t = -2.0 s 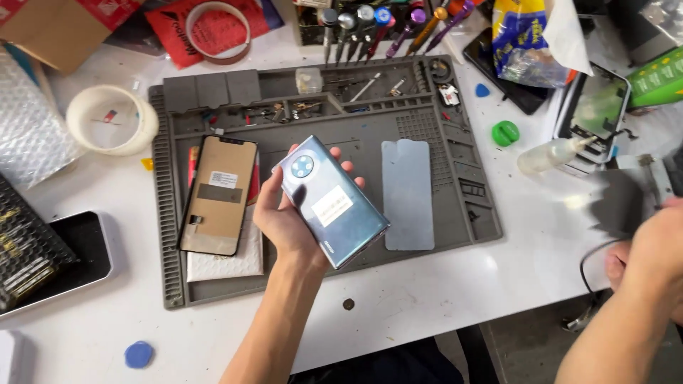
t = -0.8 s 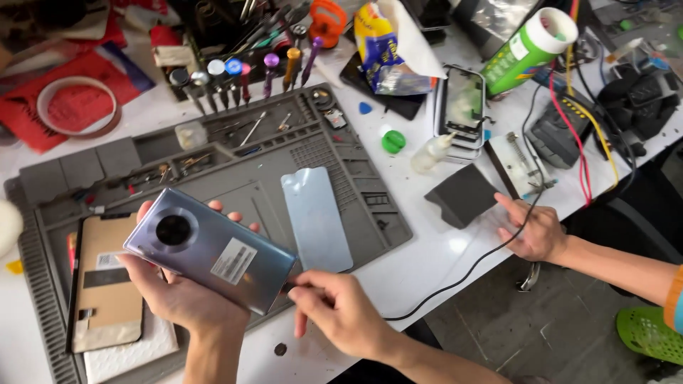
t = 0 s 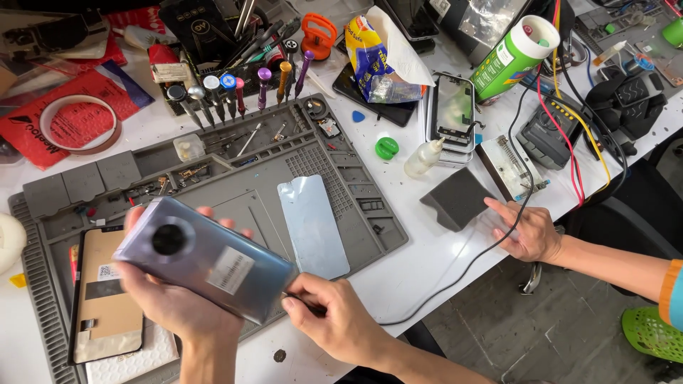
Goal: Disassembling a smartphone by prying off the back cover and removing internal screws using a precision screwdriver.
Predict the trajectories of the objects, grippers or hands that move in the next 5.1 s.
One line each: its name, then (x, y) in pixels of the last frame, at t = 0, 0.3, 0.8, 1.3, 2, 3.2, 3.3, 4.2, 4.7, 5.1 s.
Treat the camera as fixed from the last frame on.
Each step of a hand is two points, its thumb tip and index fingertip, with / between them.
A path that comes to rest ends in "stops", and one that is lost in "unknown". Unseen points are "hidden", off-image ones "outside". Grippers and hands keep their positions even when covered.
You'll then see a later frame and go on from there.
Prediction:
blue-purple smartphone: (205, 259) (149, 269) (197, 268) (206, 263) (206, 268) (227, 263) (232, 262) (246, 280) (254, 259) (248, 262)
pale blue plastic pry sheet: (313, 228) (313, 228) (313, 228) (313, 228) (290, 238) (243, 243) stops
black charging cable: (486, 251) (454, 272) (404, 305) stops
dark gray foam block: (457, 197) (457, 197) (432, 198) (452, 206) stops
left hand: (113, 253)/(125, 214) (62, 273)/(104, 214) (116, 255)/(151, 206) (118, 251)/(153, 201) (102, 260)/(150, 200) (159, 223)/(209, 194) (165, 219)/(212, 196) (207, 217)/(250, 238) (278, 260)/(226, 208) (270, 259)/(225, 208)
right hand: (289, 308)/(302, 318) (374, 326)/(404, 336) (433, 228)/(452, 178) (295, 259)/(342, 218) (275, 271)/(300, 220) (279, 277)/(279, 264) (274, 275)/(277, 256) (269, 233)/(252, 202) (276, 217)/(264, 202) (269, 246)/(253, 201)

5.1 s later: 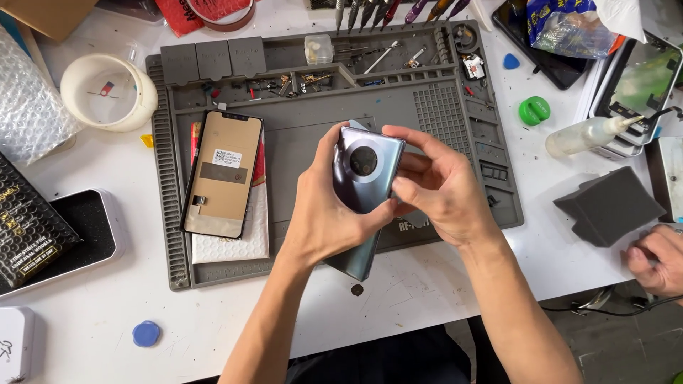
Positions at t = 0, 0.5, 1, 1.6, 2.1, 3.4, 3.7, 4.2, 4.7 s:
blue-purple smartphone: (363, 195) (367, 195) (375, 202) (369, 174) (365, 170) (367, 176) (383, 189) (384, 192) (386, 205)
pale blue plastic pry sheet: (393, 177) (393, 177) (393, 177) (393, 177) (410, 181) (490, 78) (482, 72) (473, 74) (432, 81)
left hand: (392, 201)/(353, 130) (394, 208)/(356, 133) (397, 215)/(367, 137) (382, 208)/(357, 136) (374, 210)/(353, 138) (373, 211)/(349, 140) (376, 223)/(369, 147) (375, 224)/(367, 152) (374, 237)/(372, 170)
right hand: (389, 185)/(382, 131) (404, 161)/(389, 132) (419, 145)/(397, 143) (425, 167)/(405, 135) (401, 212)/(421, 158) (439, 132)/(444, 148) (436, 130)/(439, 128) (419, 138)/(426, 142) (404, 152)/(408, 157)

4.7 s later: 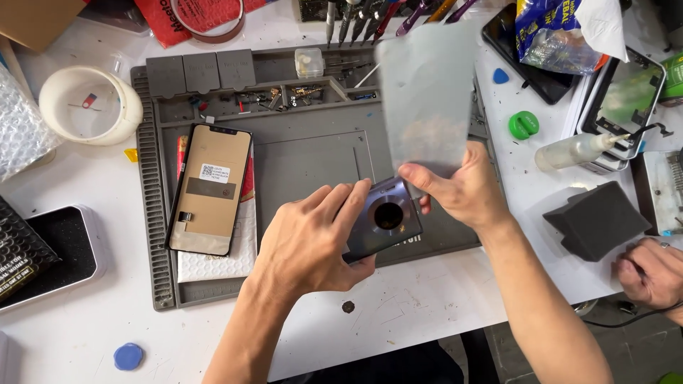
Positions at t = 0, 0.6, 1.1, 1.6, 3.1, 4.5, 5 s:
blue-purple smartphone: (380, 221) (380, 230) (374, 223) (376, 218) (376, 226) (292, 188) (301, 193)
pale blue plastic pry sheet: (427, 102) (387, 126) (417, 114) (428, 105) (412, 118) (433, 174) (425, 166)
left hand: (367, 253)/(365, 185) (367, 260)/(368, 194) (367, 251)/(364, 185) (373, 249)/(363, 185) (366, 254)/(362, 192) (210, 155)/(295, 118) (229, 151)/(317, 127)
right hand: (398, 168)/(402, 172) (385, 178)/(399, 192) (400, 161)/(403, 174) (406, 153)/(410, 179) (389, 167)/(388, 180) (367, 217)/(378, 230) (365, 213)/(369, 230)

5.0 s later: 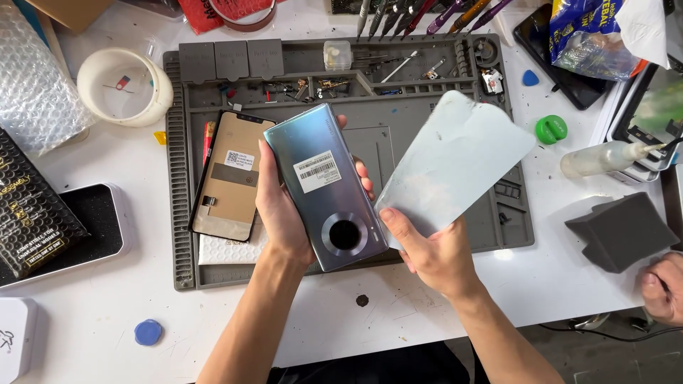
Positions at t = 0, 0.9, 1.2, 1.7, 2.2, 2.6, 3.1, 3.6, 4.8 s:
blue-purple smartphone: (326, 187) (330, 193) (332, 195) (334, 196) (339, 207) (339, 207) (342, 208) (342, 206) (359, 218)
pale blue plastic pry sheet: (454, 167) (474, 172) (462, 181) (460, 179) (472, 170) (464, 170) (462, 161) (458, 152) (497, 169)
left hand: (259, 141)/(345, 122) (260, 155)/(343, 130) (269, 152)/(354, 133) (274, 146)/(361, 134) (290, 155)/(333, 130) (291, 151)/(334, 129) (296, 154)/(337, 132) (288, 157)/(331, 131) (305, 157)/(351, 137)
right hand: (387, 211)/(390, 228) (393, 199)/(390, 235) (381, 209)/(374, 216) (383, 207)/(372, 199) (389, 203)/(383, 193) (383, 201)/(379, 190) (386, 195)/(380, 190) (384, 188)/(379, 181) (428, 202)/(446, 199)

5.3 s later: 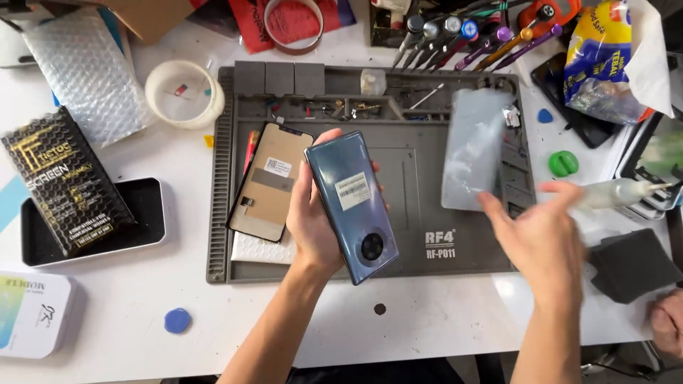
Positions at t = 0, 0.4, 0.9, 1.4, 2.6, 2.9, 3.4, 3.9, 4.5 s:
blue-purple smartphone: (352, 206) (373, 212) (373, 213) (376, 212) (375, 207) (371, 208) (364, 209) stops
phone back cover: hidden hidden hidden (386, 209) (402, 195) (406, 190) (405, 187) (410, 181) (418, 183)
left hand: (306, 166)/(338, 138) (354, 175)/(362, 142) (347, 170)/(348, 143) (345, 169)/(349, 145) (334, 172)/(354, 139) (330, 173)/(351, 138) (323, 170)/(342, 137) (319, 168)/(347, 135) (316, 162)/(345, 131)
right hand: (489, 202)/(561, 189) (383, 260)/(382, 199) (395, 240)/(378, 196) (411, 234)/(387, 200) (433, 228)/(399, 197) (444, 230)/(412, 210) (445, 225)/(423, 198) (446, 222)/(430, 198) (461, 227)/(439, 243)

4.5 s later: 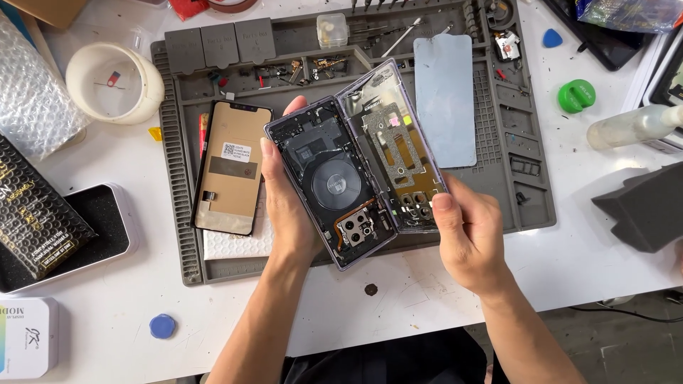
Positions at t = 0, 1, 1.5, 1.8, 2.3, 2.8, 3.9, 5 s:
blue-purple smartphone: (331, 182) (333, 176) (337, 171) (349, 160) (431, 166) (409, 180) (395, 176) (390, 171)
phone back cover: (393, 147) (404, 142) (381, 114) (347, 88) (371, 126) (342, 185) (327, 187) (324, 182)
left hand: (262, 143)/(297, 98) (263, 123)/(306, 103) (255, 151)/(267, 114) (311, 191)/(280, 109) (382, 162)/(372, 201) (372, 184)/(360, 181) (351, 169)/(337, 176) (340, 173)/(337, 158)
right hand: (446, 193)/(424, 213) (435, 162)/(406, 160) (470, 142)/(409, 148) (469, 132)/(385, 144) (536, 111)/(434, 103) (449, 111)/(397, 117) (379, 168)/(377, 132) (394, 189)/(413, 108)

